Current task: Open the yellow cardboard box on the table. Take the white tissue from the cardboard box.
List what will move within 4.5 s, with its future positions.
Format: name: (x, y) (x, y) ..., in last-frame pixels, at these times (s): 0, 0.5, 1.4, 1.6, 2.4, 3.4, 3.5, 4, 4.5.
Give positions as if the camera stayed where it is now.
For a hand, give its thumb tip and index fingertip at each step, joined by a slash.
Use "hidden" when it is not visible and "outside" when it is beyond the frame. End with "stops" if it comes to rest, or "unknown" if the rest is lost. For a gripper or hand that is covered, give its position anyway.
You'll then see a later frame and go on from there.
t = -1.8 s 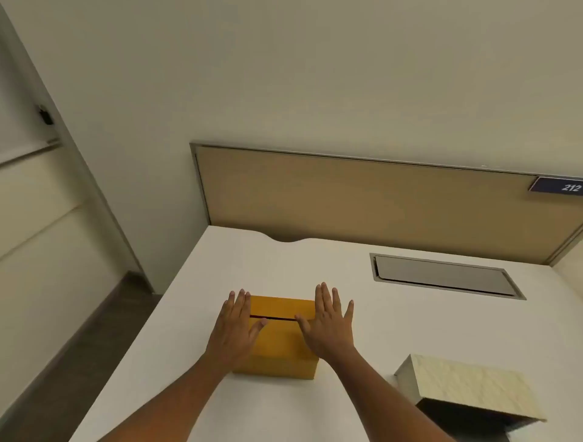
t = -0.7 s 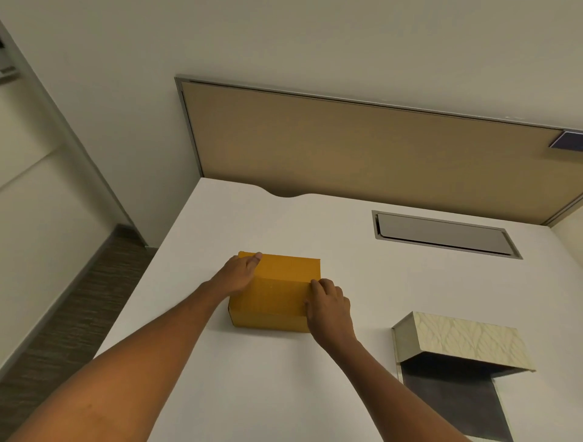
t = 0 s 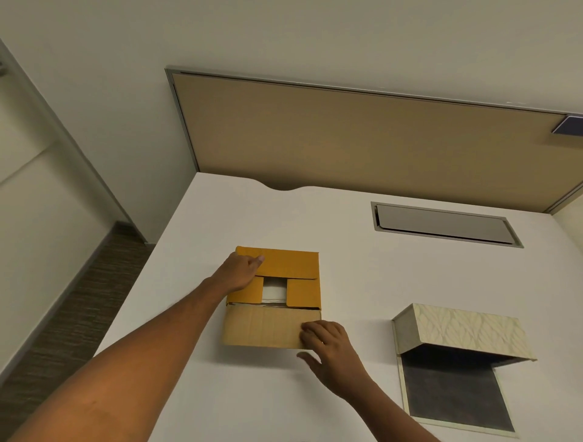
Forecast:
yellow cardboard box: (274, 293) (275, 291) (275, 282) (275, 283) (278, 284) (275, 283) stops
left hand: (260, 258)/(249, 282) (269, 283)/(253, 266) (263, 224)/(263, 220) (284, 245)/(269, 232) (274, 269)/(265, 237) (219, 268)/(204, 249) (223, 273)/(209, 255) (226, 270)/(224, 266) (258, 281)/(265, 258)
right hand: (297, 354)/(301, 339) (294, 313)/(300, 307) (290, 317)/(288, 283) (287, 319)/(283, 288) (327, 294)/(339, 278) (324, 296)/(320, 306) (324, 297)/(320, 307) (323, 296)/(320, 306) (296, 277)/(302, 263)

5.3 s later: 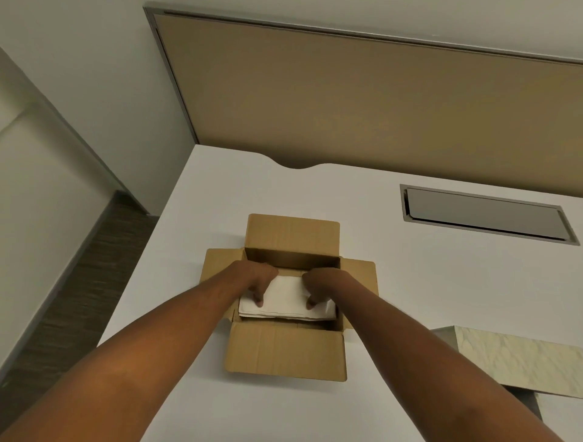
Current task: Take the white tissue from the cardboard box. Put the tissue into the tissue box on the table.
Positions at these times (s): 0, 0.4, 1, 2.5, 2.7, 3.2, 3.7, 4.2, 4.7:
stack of white tissues: (287, 298) (287, 300) (287, 302) (292, 296) (295, 294) (316, 296) (360, 334) outside outside
left hand: (261, 305)/(271, 277) (260, 308)/(267, 280) (260, 309)/(269, 280) (263, 305)/(274, 283) (265, 299)/(275, 272) (278, 290)/(283, 267) (309, 294)/(303, 287) (401, 392)/(401, 393) (478, 433)/(464, 426)
right hand: (309, 305)/(312, 289) (306, 310)/(310, 288) (305, 314)/(305, 289) (307, 286)/(306, 289) (321, 287)/(318, 287) (343, 283)/(346, 276) (393, 326)/(392, 307) (491, 414)/(485, 388) outside

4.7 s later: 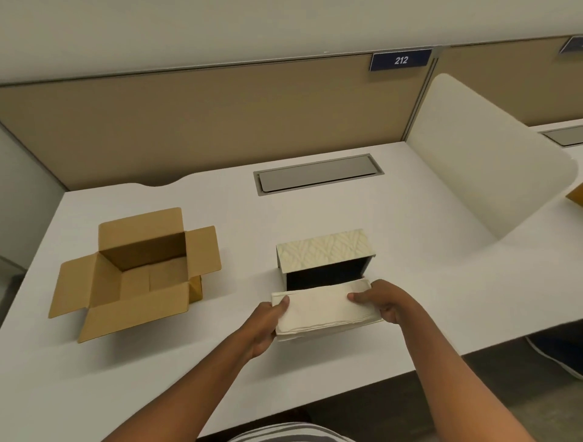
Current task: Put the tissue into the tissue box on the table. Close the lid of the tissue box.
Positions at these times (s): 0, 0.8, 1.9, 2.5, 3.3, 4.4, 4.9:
stack of white tissues: (325, 309) (336, 298) stops
left hand: (287, 301)/(291, 307) (313, 302)/(300, 299) (306, 299)/(288, 303) (304, 298)/(286, 300) (267, 268)/(258, 267) (289, 263)/(273, 238) (290, 265)/(283, 246)
right hand: (345, 297)/(357, 294) (354, 286)/(369, 284) (353, 281)/(364, 286) (355, 285)/(368, 282) (383, 247)/(391, 243) (363, 278)/(387, 245) (361, 283)/(381, 273)

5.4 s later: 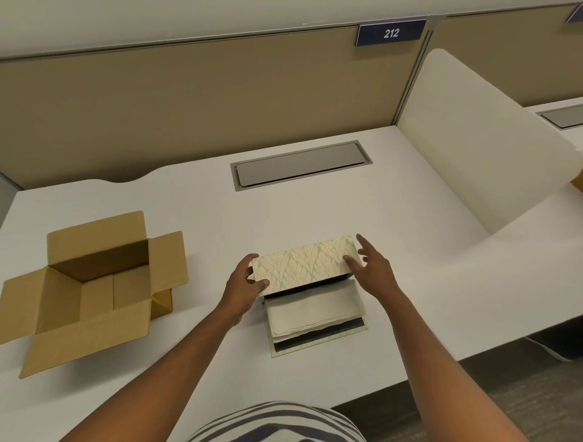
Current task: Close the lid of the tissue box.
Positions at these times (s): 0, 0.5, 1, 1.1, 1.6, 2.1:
cream patterned tissue box: (308, 282) (309, 290) (311, 299) (312, 299) (314, 305) (317, 309)
left hand: (266, 283)/(259, 257) (270, 297)/(262, 270) (276, 320)/(267, 293) (278, 326)/(269, 298) (279, 350)/(280, 337) (279, 369)/(282, 353)
right hand: (345, 256)/(358, 236) (343, 279)/(341, 244) (351, 302)/(345, 269) (353, 309)/(347, 275) (356, 326)/(353, 299) (358, 331)/(355, 308)

